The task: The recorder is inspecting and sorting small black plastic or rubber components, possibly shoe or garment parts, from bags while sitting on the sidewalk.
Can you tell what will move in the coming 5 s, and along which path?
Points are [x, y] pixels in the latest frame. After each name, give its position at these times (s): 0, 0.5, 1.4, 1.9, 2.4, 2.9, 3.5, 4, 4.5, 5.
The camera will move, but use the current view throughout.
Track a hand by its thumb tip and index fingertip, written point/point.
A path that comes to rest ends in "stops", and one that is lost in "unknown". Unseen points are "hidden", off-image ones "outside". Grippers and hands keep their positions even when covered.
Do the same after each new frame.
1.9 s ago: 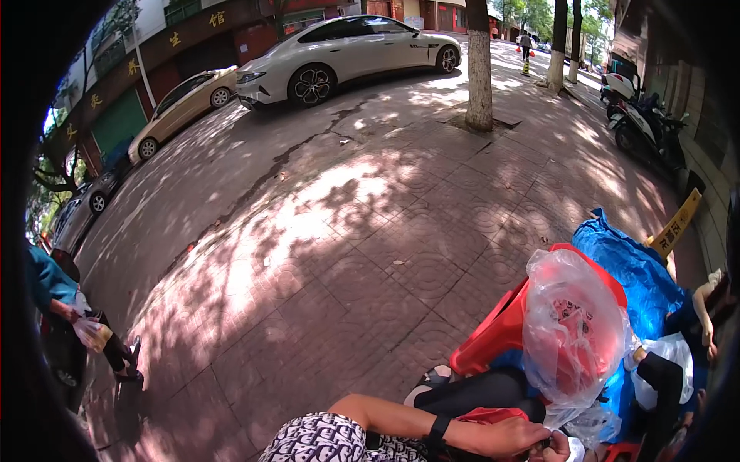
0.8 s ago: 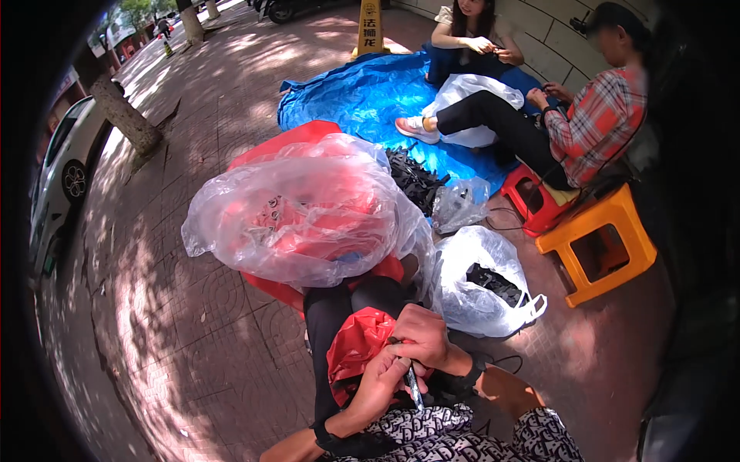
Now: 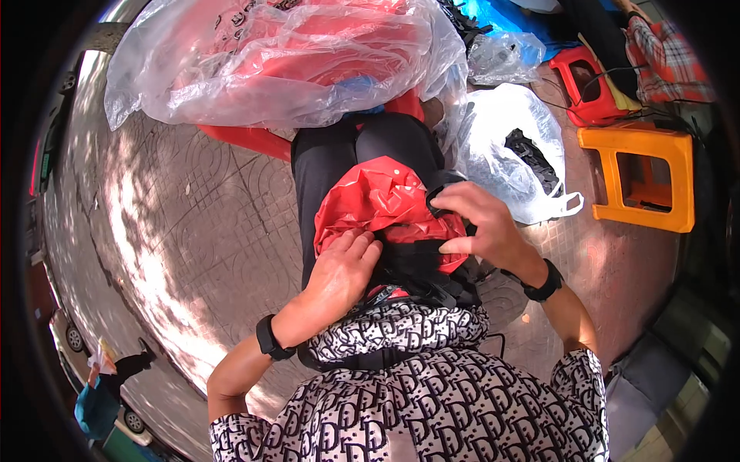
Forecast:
black strap: hidden [427, 252] [393, 236] [395, 233] [429, 226] [437, 223] [459, 229] [458, 241] [415, 200] [396, 206]
small metal buckle: hidden hidden hidden hidden hidden hidden [260, 20] [341, 191] [375, 207] [364, 211]
left hand: [364, 266]/[372, 244] [412, 270]/[414, 244] [393, 262]/[382, 220] [384, 240]/[379, 230] [271, 20]/[272, 15] [291, 26]/[300, 2] [246, 17]/[259, 11] [338, 158]/[353, 154] [369, 188]/[385, 180] [364, 183]/[379, 179]
right hand: [447, 243]/[443, 202] [437, 254]/[433, 245] [399, 240]/[381, 211] [392, 244]/[384, 199] [424, 235]/[427, 225] [433, 233]/[434, 223] [452, 223]/[461, 223] [447, 239]/[448, 228] [425, 207]/[412, 196] [402, 213]/[385, 192]

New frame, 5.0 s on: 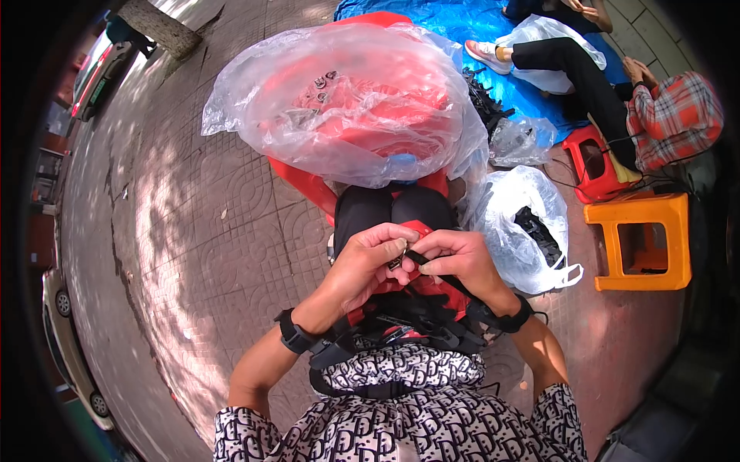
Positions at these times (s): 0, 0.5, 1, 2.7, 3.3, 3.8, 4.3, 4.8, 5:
black strap: [421, 260] [417, 253] [429, 263] [432, 263] [433, 279] [404, 278] [445, 289] [425, 279] [432, 280]
small metal buckle: [397, 260] [409, 261] [422, 262] [417, 270] [424, 281] [395, 280] [428, 293] [403, 279] [411, 278]
left hand: [399, 238]/[410, 237] [407, 235]/[410, 223] [419, 258]/[427, 256] [433, 275]/[433, 261] [443, 291]/[440, 277] [408, 288]/[408, 277] [437, 304]/[435, 290] [417, 293]/[415, 270] [426, 292]/[426, 270]
right hand: [425, 265]/[414, 248] [422, 265]/[413, 240] [431, 269]/[425, 251] [434, 286]/[430, 287] [436, 275]/[439, 272] [406, 271]/[410, 267] [456, 284]/[456, 291] [431, 281]/[434, 292] [441, 282]/[442, 293]

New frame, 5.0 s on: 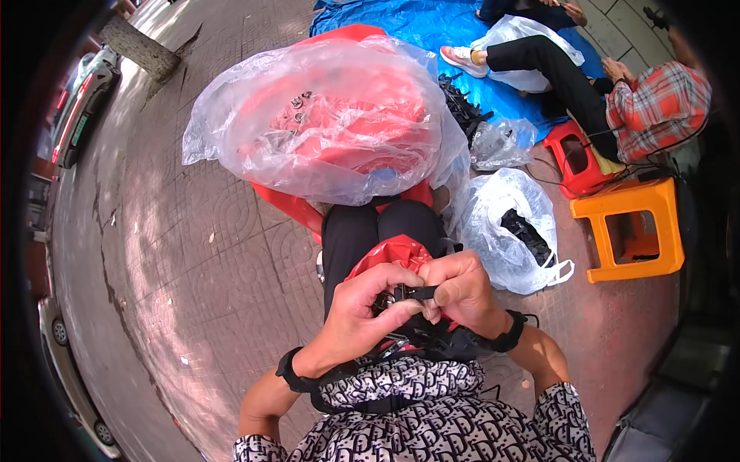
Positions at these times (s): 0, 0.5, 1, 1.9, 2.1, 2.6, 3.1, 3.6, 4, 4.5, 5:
black strap: [422, 293] [424, 294] [421, 282] [435, 285] [436, 287] [437, 293] [428, 302] [433, 297] [432, 310] [434, 302] [436, 300]
small metal buckle: [401, 293] [408, 293] [407, 272] [421, 277] [423, 278] [423, 285] [420, 293] [424, 293] [424, 304] [415, 289] [423, 296]
left hand: [417, 306]/[416, 284] [422, 304]/[419, 281] [410, 281]/[417, 262] [414, 285]/[421, 269] [418, 287]/[423, 273] [421, 293]/[422, 281] [419, 301]/[414, 289] [422, 300]/[429, 281] [424, 309]/[425, 292] [416, 295]/[420, 279] [419, 304]/[422, 288]
right hand: [431, 295]/[434, 305] [427, 298]/[439, 303] [420, 300]/[437, 286] [434, 302]/[452, 287] [437, 304]/[451, 291] [441, 312]/[449, 299] [424, 320]/[439, 306] [431, 314]/[444, 299] [426, 329]/[439, 313] [431, 311]/[427, 291] [447, 297]/[445, 291]

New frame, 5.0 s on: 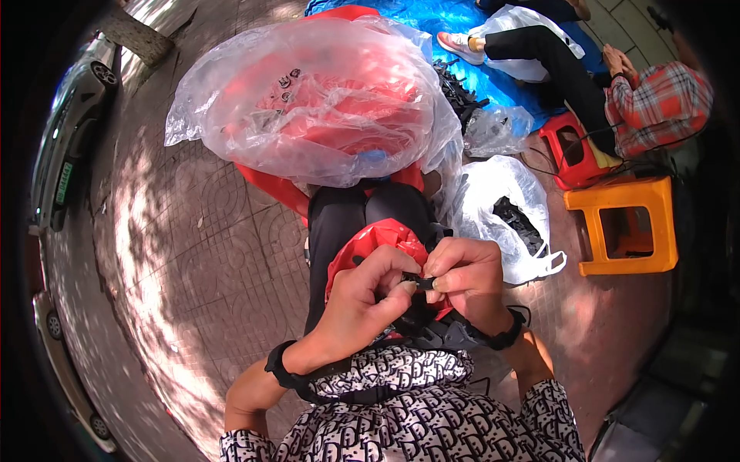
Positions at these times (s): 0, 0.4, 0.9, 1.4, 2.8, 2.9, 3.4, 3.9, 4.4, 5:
black strap: [424, 284] [422, 291] [437, 293] [432, 292] [435, 299] [437, 303] [408, 284] [406, 303] [407, 311] [405, 305]
small metal buckle: [410, 280] [411, 281] [424, 287] [418, 287] [417, 286] [420, 289] [410, 270] [406, 272] [404, 279] [400, 270]
right hand: [436, 281]/[433, 275] [429, 291]/[432, 282] [441, 289]/[444, 285] [440, 291]/[444, 285] [440, 296]/[436, 281] [437, 294]/[434, 280] [422, 273]/[423, 263] [418, 283]/[419, 267] [418, 291]/[419, 275] [415, 284]/[416, 275]

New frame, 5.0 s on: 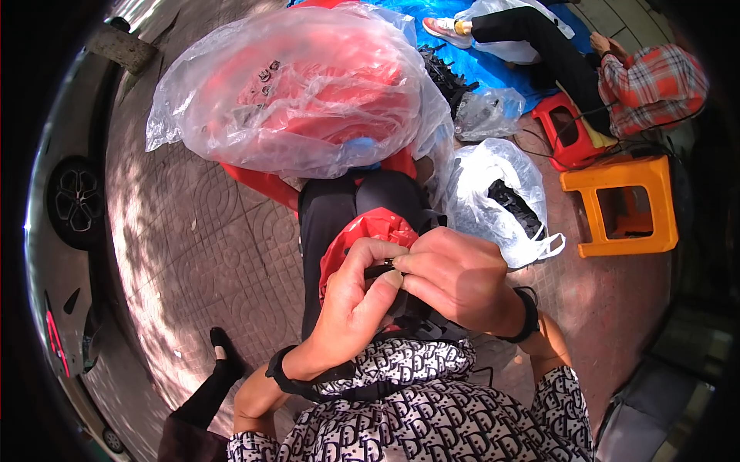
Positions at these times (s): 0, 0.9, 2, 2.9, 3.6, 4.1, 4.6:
black strap: [398, 300] [392, 309] [384, 305] [390, 293] [401, 264] [409, 265] [411, 269]
left hand: [393, 275]/[401, 260] [380, 275]/[390, 264] [373, 276]/[384, 261] [380, 274]/[385, 259] [384, 270]/[385, 252] [389, 268]/[397, 248] [395, 269]/[400, 253]
right hand: [407, 277]/[407, 268] [400, 283]/[399, 276] [394, 280]/[398, 278] [398, 279]/[387, 260] [413, 270]/[411, 261] [424, 272]/[427, 264] [426, 275]/[426, 266]

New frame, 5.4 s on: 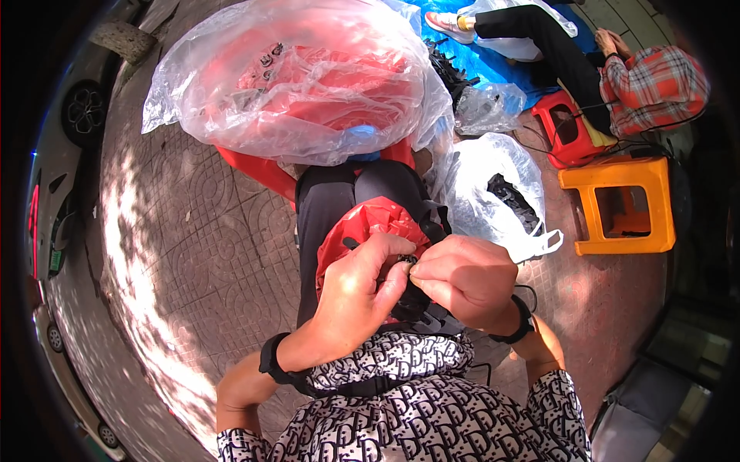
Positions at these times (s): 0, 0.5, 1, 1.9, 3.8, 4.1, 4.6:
black strap: [412, 266] [408, 276] [392, 259] [391, 226] [398, 242] [397, 240] [400, 236]
small metal buckle: [407, 260] hidden hidden [396, 234] stops
left hand: [402, 267]/[408, 249] [400, 273]/[403, 246] [396, 259]/[400, 238] [398, 236]/[401, 222] [382, 250]/[389, 221] [384, 250]/[390, 219] [381, 244]/[387, 216]
right hand: [421, 272]/[423, 269] [413, 275]/[410, 263] [401, 265]/[401, 252] [406, 231]/[396, 210] [401, 236]/[394, 222] [405, 232]/[394, 218] [412, 232]/[394, 212]

